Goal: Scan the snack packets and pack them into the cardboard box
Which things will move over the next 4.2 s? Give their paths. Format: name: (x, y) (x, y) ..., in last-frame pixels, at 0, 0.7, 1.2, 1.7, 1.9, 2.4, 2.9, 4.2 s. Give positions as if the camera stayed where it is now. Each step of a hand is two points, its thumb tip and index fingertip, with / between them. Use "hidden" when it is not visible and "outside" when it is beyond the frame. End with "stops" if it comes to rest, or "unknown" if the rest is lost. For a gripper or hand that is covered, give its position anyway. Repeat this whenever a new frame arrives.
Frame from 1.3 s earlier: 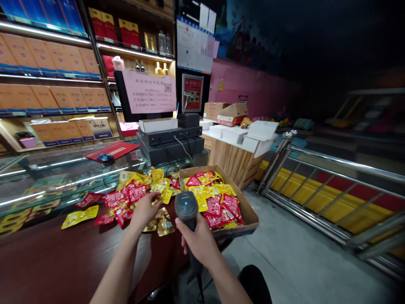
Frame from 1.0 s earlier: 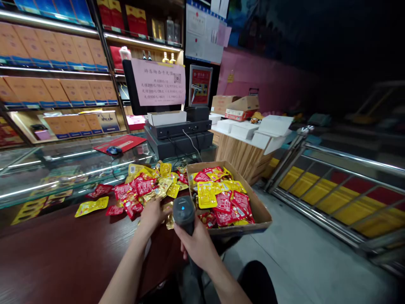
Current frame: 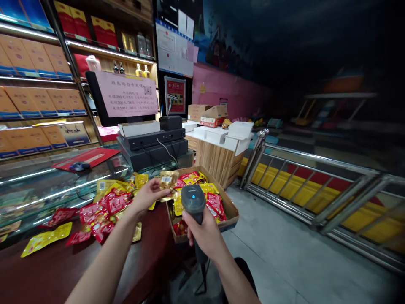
gray handheld barcode scanner: (193, 203) (200, 202) (201, 201) (187, 204) (171, 213) (177, 229) (242, 228) (208, 192)
gold foil snack packet: (168, 183) (199, 179) (197, 175) hidden hidden hidden hidden hidden
gold foil snack packet: (135, 231) (135, 231) (135, 231) (135, 231) (135, 231) (127, 236) (164, 195) (209, 171)
left hand: (170, 190)/(164, 187) (199, 192)/(199, 189) (199, 184)/(197, 178) (176, 189)/(174, 182) (151, 204)/(152, 194) (132, 240)/(131, 230) (161, 206)/(156, 201) (201, 183)/(195, 176)
right hand: (181, 211)/(186, 212) (188, 209)/(192, 210) (189, 208)/(194, 209) (174, 214)/(180, 212) (159, 223)/(166, 222) (166, 243)/(172, 241) (226, 234)/(233, 246) (199, 199)/(200, 199)

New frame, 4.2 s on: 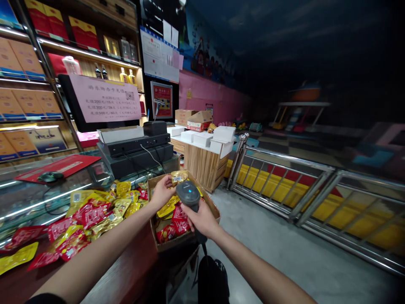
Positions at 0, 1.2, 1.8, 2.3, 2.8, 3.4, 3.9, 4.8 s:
gray handheld barcode scanner: (189, 197) (179, 222) hidden hidden hidden (192, 201) (180, 209) (178, 219)
yellow snack packet: hidden (124, 206) (144, 187) (181, 181) (181, 181) (176, 183) (165, 191) (165, 191)
left hand: (183, 187)/(177, 181) (129, 212)/(123, 210) (152, 185)/(150, 182) (185, 191)/(182, 181) (184, 193)/(185, 184) (178, 179)/(173, 172) (142, 190)/(140, 186) (133, 211)/(126, 203)
right hand: (179, 204)/(182, 204) (168, 233)/(170, 230) unknown

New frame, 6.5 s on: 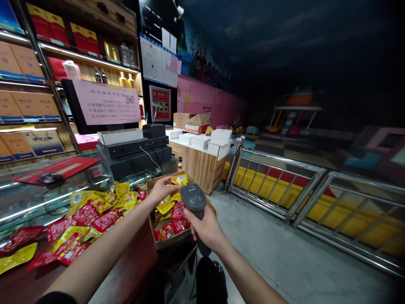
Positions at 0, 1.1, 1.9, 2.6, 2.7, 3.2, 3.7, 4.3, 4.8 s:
gray handheld barcode scanner: (194, 202) (156, 215) (169, 212) (200, 203) (198, 203) (198, 201) (195, 200) (168, 209) (152, 213)
yellow snack packet: (179, 181) (162, 189) (162, 189) hidden hidden hidden hidden hidden hidden
red snack packet: (106, 220) (107, 220) (142, 206) (181, 190) (181, 190) (175, 187) (167, 221) hidden hidden
left hand: (183, 188)/(180, 180) (110, 212)/(109, 208) unknown
right hand: (182, 208)/(188, 208) (145, 227)/(154, 228) (158, 222)/(166, 224) (187, 209)/(194, 212) (186, 209)/(193, 213) (186, 207)/(193, 210) (183, 207)/(190, 208) (156, 218)/(164, 223) (140, 225)/(150, 229)

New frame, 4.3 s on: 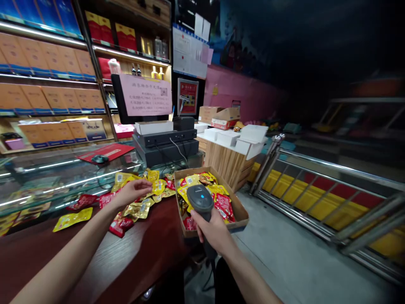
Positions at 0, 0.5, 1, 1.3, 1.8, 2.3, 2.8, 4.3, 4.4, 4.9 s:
gray handheld barcode scanner: (201, 203) (185, 204) (204, 203) (224, 207) (231, 210) (234, 209) (235, 212) (199, 208) (204, 207) (229, 208)
gold foil snack packet: (134, 209) (134, 208) (154, 194) (196, 183) (214, 183) (210, 184) (205, 204) (186, 215) stops
red snack packet: hidden hidden hidden (132, 194) (132, 194) (132, 194) (132, 194) (130, 196) (134, 191) (199, 186)
left hand: (154, 189)/(153, 186) (131, 211)/(142, 201) (153, 203)/(152, 199) (201, 195)/(197, 186) (223, 198)/(218, 189) (219, 198)/(214, 189) (207, 209)/(204, 198) (127, 193)/(132, 190) (132, 193)/(134, 188) (204, 190)/(199, 184)
right hand: (190, 209)/(195, 215) (174, 212)/(182, 218) (192, 209)/(197, 216) (209, 211)/(214, 217) (218, 213)/(222, 218) (220, 213)/(224, 218) (223, 213)/(224, 221) (186, 213)/(190, 224) (191, 212)/(194, 222) (216, 212)/(217, 217)

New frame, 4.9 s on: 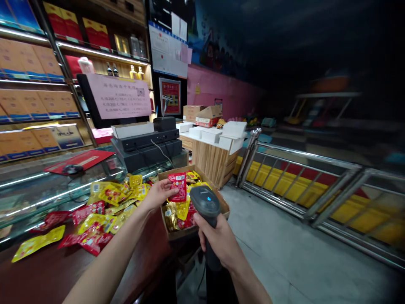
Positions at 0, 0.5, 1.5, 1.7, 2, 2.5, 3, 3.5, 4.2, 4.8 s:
gray handheld barcode scanner: (206, 205) (213, 209) (221, 202) (201, 205) (167, 214) (153, 221) (184, 213) (217, 209) (217, 207) (242, 206)
red snack packet: (177, 187) (194, 186) (192, 179) hidden hidden hidden hidden hidden hidden hidden
yellow snack packet: hidden hidden hidden hidden hidden (103, 224) (142, 191) (200, 185) (200, 186) (210, 189)
left hand: (182, 190)/(180, 184) (200, 195)/(195, 188) (190, 170)/(184, 163) (169, 183)/(166, 178) (111, 207)/(111, 201) (100, 229)/(109, 216) (145, 192)/(141, 190) (203, 192)/(194, 186) (203, 191)/(195, 188) (215, 190)/(205, 186)
right hand: (192, 211)/(196, 215) (200, 214)/(203, 218) (210, 204)/(209, 209) (189, 210)/(192, 219) (155, 223)/(161, 232) (140, 232)/(147, 235) (171, 220)/(176, 228) (203, 213)/(205, 217) (203, 212)/(206, 216) (229, 207)/(229, 219)

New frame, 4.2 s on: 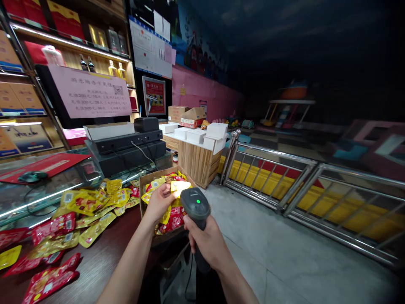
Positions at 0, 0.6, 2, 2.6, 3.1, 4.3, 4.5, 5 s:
gray handheld barcode scanner: (196, 208) (219, 205) (136, 224) (166, 203) (192, 198) (187, 201) (163, 207) (120, 228)
yellow snack packet: (180, 188) (190, 190) (154, 205) hidden hidden hidden hidden hidden
long gold snack packet: (97, 229) (97, 229) (102, 226) (144, 181) (175, 177) (167, 181) stops
left hand: (183, 193)/(176, 190) (195, 191)/(186, 188) (99, 230)/(86, 229) (141, 188)/(136, 184) (173, 186)/(170, 180) (154, 181)/(151, 174) (122, 196)/(120, 190) (67, 266)/(72, 248)
right hand: (182, 214)/(186, 218) (207, 208)/(207, 219) (121, 238)/(131, 243) (152, 213)/(160, 217) (178, 204)/(184, 205) (173, 208)/(179, 213) (149, 217)/(157, 224) (101, 244)/(116, 244)

